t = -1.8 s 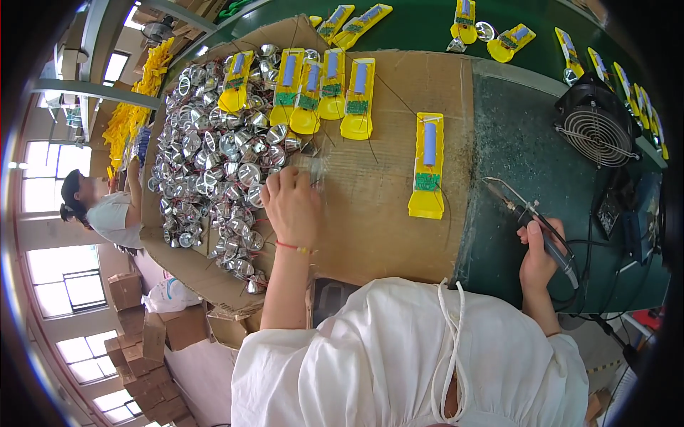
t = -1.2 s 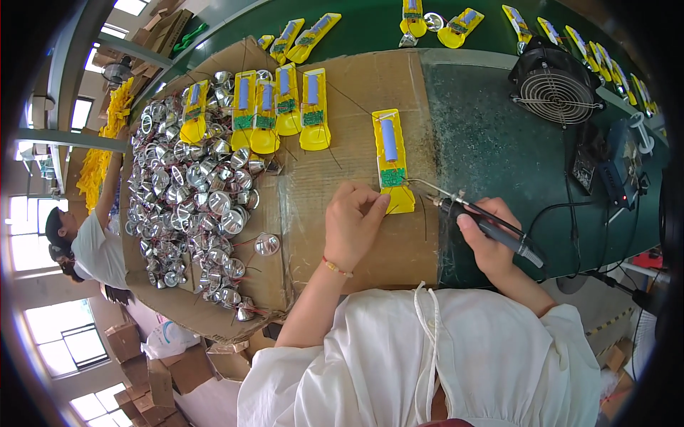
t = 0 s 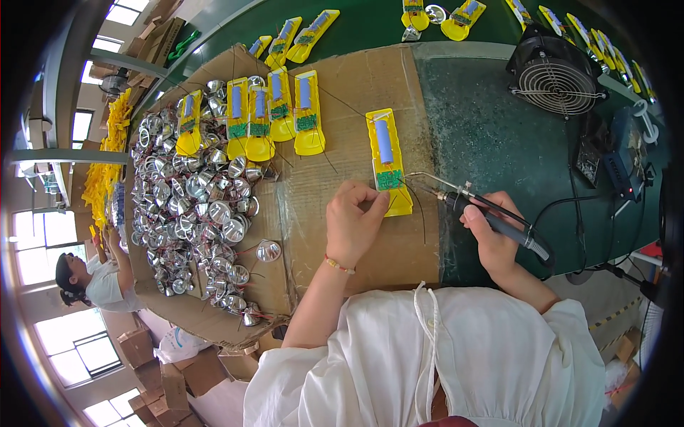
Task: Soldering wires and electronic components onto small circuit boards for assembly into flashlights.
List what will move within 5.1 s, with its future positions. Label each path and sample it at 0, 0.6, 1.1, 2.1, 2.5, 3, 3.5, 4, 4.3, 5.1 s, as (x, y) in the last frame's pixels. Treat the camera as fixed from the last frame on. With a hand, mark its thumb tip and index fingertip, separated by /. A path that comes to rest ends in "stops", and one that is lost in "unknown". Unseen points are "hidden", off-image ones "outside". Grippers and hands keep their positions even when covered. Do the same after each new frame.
soldering iron with solder feeder: (494, 221) (494, 219) (476, 212) (519, 205) (515, 206) (520, 191) (526, 204) (490, 223) (483, 221) (495, 224)
yellow flashlight housing with circuit board: (387, 162) (387, 162) (387, 162) (395, 61) (408, 15) stops
yellow flashlight housing with circuit board: (312, 35) (312, 35) (312, 35) (312, 35) (336, 26) (392, 156) (395, 164) stops
silver reflector with wires: hidden hidden (371, 230) (414, 107) (400, 33) stops
left hand: (384, 194)/(378, 198) (384, 199)/(377, 199) (382, 193)/(376, 200) (378, 91)/(373, 96) (339, 33)/(330, 11) (398, 179)/(377, 140) (251, 197)/(250, 199) (379, 194)/(372, 196) (382, 194)/(377, 197) (383, 199)/(378, 199)
right hand: (467, 207)/(474, 204) (464, 206)/(471, 204) (445, 200)/(454, 201) (500, 188)/(505, 188) (491, 194)/(499, 194) (507, 178)/(508, 177) (506, 187)/(508, 184) (457, 212)/(466, 206) (450, 208)/(459, 205) (466, 212)/(472, 207)

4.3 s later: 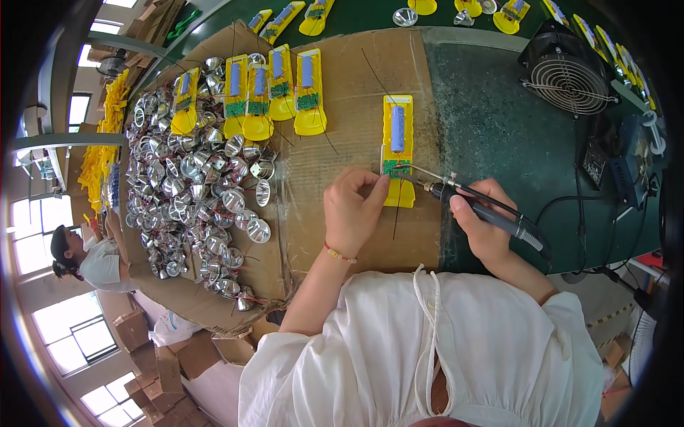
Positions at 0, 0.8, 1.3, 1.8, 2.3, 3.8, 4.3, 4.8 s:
soldering iron with solder feeder: (486, 212) (498, 217) (492, 220) (507, 218) (429, 183) (419, 180) (469, 183) (521, 210)
yellow flashlight housing with circuit board: (398, 151) (398, 151) (398, 151) (398, 151) (398, 151) (398, 151) (400, 142) outside
yellow flashlight housing with circuit board: (316, 15) (316, 15) (316, 15) (316, 15) (316, 15) (316, 15) (316, 15) outside
silver reflector with wires: hidden (361, 201) (366, 208) (371, 215) (376, 221) (396, 215) (390, 222) (433, 16)
left hand: (383, 178)/(377, 182) (384, 183)/(379, 184) (393, 182)/(389, 182) (392, 180)/(388, 182) (384, 174)/(382, 169) (382, 173)/(381, 170) (381, 168)/(377, 166) outside
right hand: (453, 197)/(463, 194) (470, 203)/(476, 197) (461, 206)/(469, 202) (484, 205)/(494, 193) (422, 178)/(414, 153) (410, 172)/(407, 152) (452, 167)/(466, 144) (499, 193)/(510, 181)

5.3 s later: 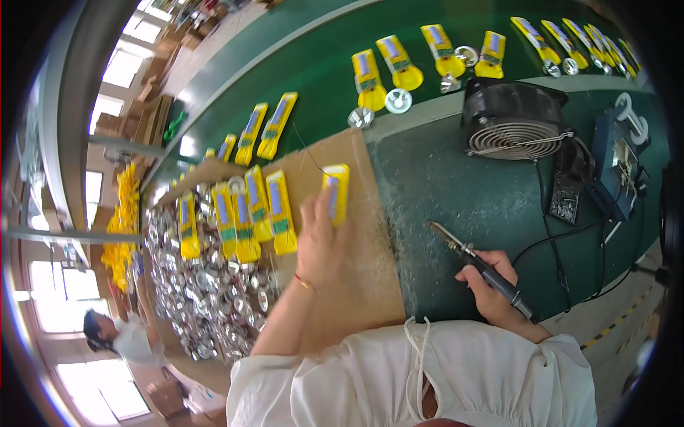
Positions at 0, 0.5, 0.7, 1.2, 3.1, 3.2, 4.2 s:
soldering iron with solder feeder: (489, 276) (490, 273) (485, 288) (445, 322) (436, 307) (437, 306) (452, 293)
yellow flashlight housing with circuit board: (335, 199) (356, 253) stops
silver reflector with wires: hidden hidden hidden (311, 328) (321, 304) (321, 304) hidden
left hand: (346, 218)/(331, 180) (283, 291)/(256, 286) (266, 258)/(248, 256) (312, 280)/(313, 277) (347, 278)/(344, 280) stops
right hand: (467, 269)/(474, 255) (473, 270)/(479, 255) (464, 285)/(472, 268) (422, 312)/(425, 301) (406, 299)/(414, 287) (405, 298)/(413, 287) (424, 286)/(431, 275)

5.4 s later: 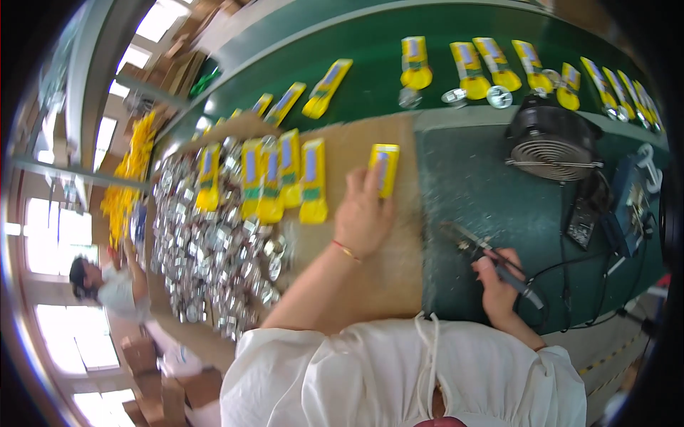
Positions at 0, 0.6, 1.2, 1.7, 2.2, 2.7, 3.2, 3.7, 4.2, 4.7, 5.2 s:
soldering iron with solder feeder: (502, 271) (505, 280) (500, 292) (486, 307) (460, 300) (467, 298) (471, 296) (460, 298) (464, 298) (470, 295) (471, 296)
yellow flashlight housing with circuit board: (382, 179) (385, 236) stops
silver reflector with wires: hidden (280, 253) (348, 252) stops
silver reflector with wires: hidden hidden (311, 273) (293, 255) stops
left hand: (389, 194)/(377, 157) (292, 253)/(281, 256) (304, 249)/(294, 262) (354, 276)/(356, 271) (374, 267)/(370, 268) (374, 265)/(371, 268) (375, 266)/(373, 265) (376, 263)/(374, 264) (375, 264)/(373, 264) (376, 263)/(373, 264) (359, 277)/(358, 266)
right hand: (481, 258)/(486, 254) (486, 265)/(488, 257) (480, 278)/(483, 268) (462, 296)/(471, 286) (432, 290)/(440, 282) (439, 287)/(446, 279) (445, 286)/(453, 278) (431, 288)/(440, 281) (437, 288)/(444, 278) (444, 285)/(449, 275) (442, 282)/(449, 273)

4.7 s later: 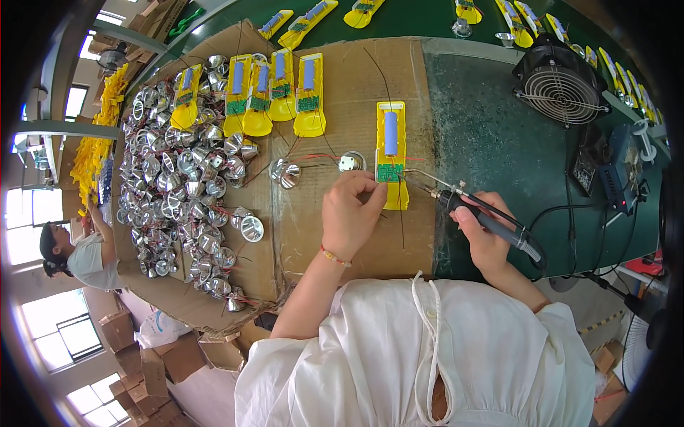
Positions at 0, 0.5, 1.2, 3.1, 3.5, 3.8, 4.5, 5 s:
soldering iron with solder feeder: (488, 222) (492, 221) (482, 216) (521, 207) (529, 208) (522, 226) (481, 233) (481, 233)
yellow flashlight housing with circuit board: (364, 11) (364, 11) (364, 11) (401, 80) (395, 161) stops
silver reflector with wires: hidden (363, 220) (375, 226) (444, 36) stops
left hand: (382, 184)/(377, 187) (366, 197)/(364, 185) (384, 187)/(378, 194) (396, 112)/(384, 68) (348, 184)/(340, 195) (338, 147)/(326, 167) (375, 195)/(372, 195) (383, 197)/(380, 200)
right hand: (460, 209)/(465, 200) (461, 204)/(467, 196) (449, 203)/(455, 195) (500, 194)/(506, 189) (509, 189)/(511, 180) (504, 208)/(507, 199) (457, 222)/(464, 212) (453, 222)/(462, 214)

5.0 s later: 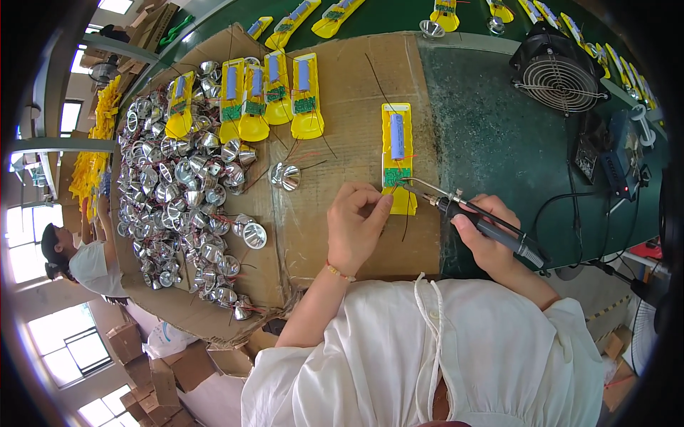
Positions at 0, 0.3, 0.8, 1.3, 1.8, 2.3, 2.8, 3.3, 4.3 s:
soldering iron with solder feeder: (487, 227) (495, 227) (496, 223) (485, 219) (495, 222) (519, 205) (515, 211) (530, 194) (476, 223)
yellow flashlight housing with circuit board: (398, 159) (398, 159) (398, 159) (398, 159) (398, 159) (411, 48) (420, 4) stops
yellow flashlight housing with circuit board: (338, 16) (338, 16) (338, 16) (338, 16) (338, 16) (338, 16) (350, 24) (384, 157) (384, 157)
silver reflector with wires: hidden hidden (382, 225) (382, 225) (382, 225) (408, 94) (401, 20) stops
silver reflector with wires: (285, 176) (285, 176) (285, 176) (285, 176) (285, 176) (285, 176) (285, 176) (312, 194) (366, 230)
left hand: (386, 196)/(383, 199) (387, 196)/(382, 198) (385, 190)/(380, 193) (383, 188)/(378, 195) (377, 188)/(373, 195) (385, 74)/(378, 84) (359, 36)/(350, 9) (327, 170)/(317, 145) (377, 191)/(373, 188)
right hand: (458, 218)/(467, 209) (465, 214)/(473, 207) (463, 209)/(470, 204) (455, 207)/(460, 201) (468, 208)/(473, 199) (496, 186)/(500, 183) (490, 194)/(496, 190) (513, 174)/(509, 171) (444, 213)/(452, 206)

